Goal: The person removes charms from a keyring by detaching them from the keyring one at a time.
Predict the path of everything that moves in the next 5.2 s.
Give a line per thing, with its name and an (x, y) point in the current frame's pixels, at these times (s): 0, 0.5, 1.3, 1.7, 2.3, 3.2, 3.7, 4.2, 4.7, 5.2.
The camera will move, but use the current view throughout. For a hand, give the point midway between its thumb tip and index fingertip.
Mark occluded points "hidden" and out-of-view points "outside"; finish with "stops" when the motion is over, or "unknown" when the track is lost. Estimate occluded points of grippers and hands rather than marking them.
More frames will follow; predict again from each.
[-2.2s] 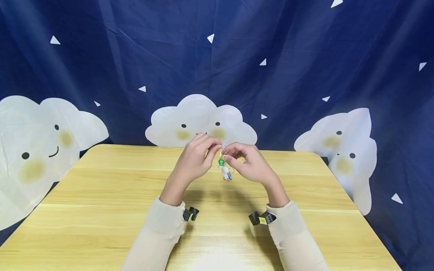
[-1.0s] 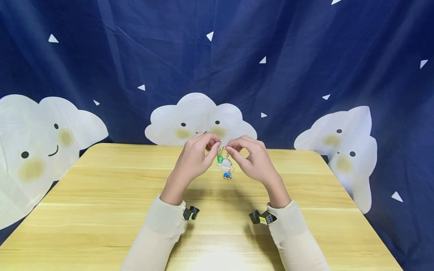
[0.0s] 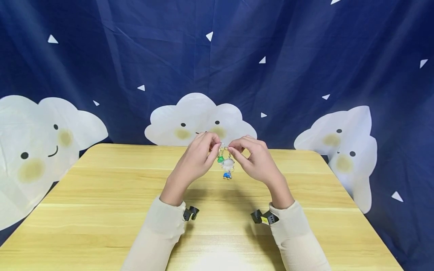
left hand: (217, 144) (216, 148) (216, 147) (220, 147) (221, 145) (220, 144) (222, 145) (222, 148) (222, 146) (224, 150)

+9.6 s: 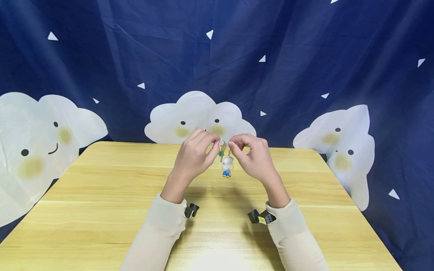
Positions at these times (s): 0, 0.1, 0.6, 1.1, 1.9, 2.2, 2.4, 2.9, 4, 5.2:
white figure charm: (228, 162) (228, 162) (228, 162) (226, 164) (216, 178) stops
left hand: (216, 141) (216, 141) (213, 139) (208, 138) (208, 138) (208, 138) (209, 138) (210, 139) (210, 139) (219, 145)
right hand: (228, 144) (228, 144) (228, 144) (226, 147) (216, 166) (217, 162) (217, 162) (220, 162) (224, 147) (226, 147)

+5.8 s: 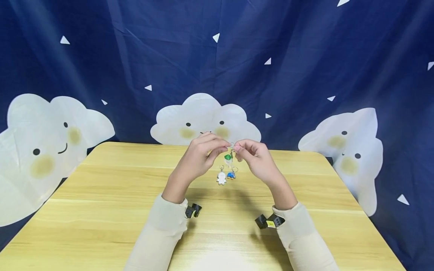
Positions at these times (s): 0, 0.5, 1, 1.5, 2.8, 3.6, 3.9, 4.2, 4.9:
left hand: (227, 148) (227, 149) (226, 149) (224, 146) (223, 146) (224, 144) (224, 143) (224, 144) (219, 144)

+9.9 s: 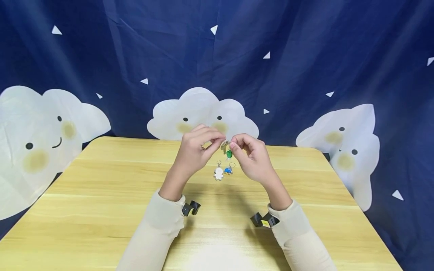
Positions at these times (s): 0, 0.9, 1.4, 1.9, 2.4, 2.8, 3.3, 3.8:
green and white charm: (229, 154) (229, 155) (228, 155) (228, 155) (228, 154) (224, 156) (212, 176) (204, 175)
metal keyring with keys: (225, 145) (225, 144) (224, 146) (223, 146) (223, 146) (211, 152) (197, 173) (194, 175)
left hand: (223, 139) (223, 138) (223, 138) (223, 139) (221, 139) (211, 145) (197, 168) (192, 171)
right hand: (230, 147) (230, 147) (229, 147) (229, 147) (229, 147) (225, 149) (211, 170) (204, 168)

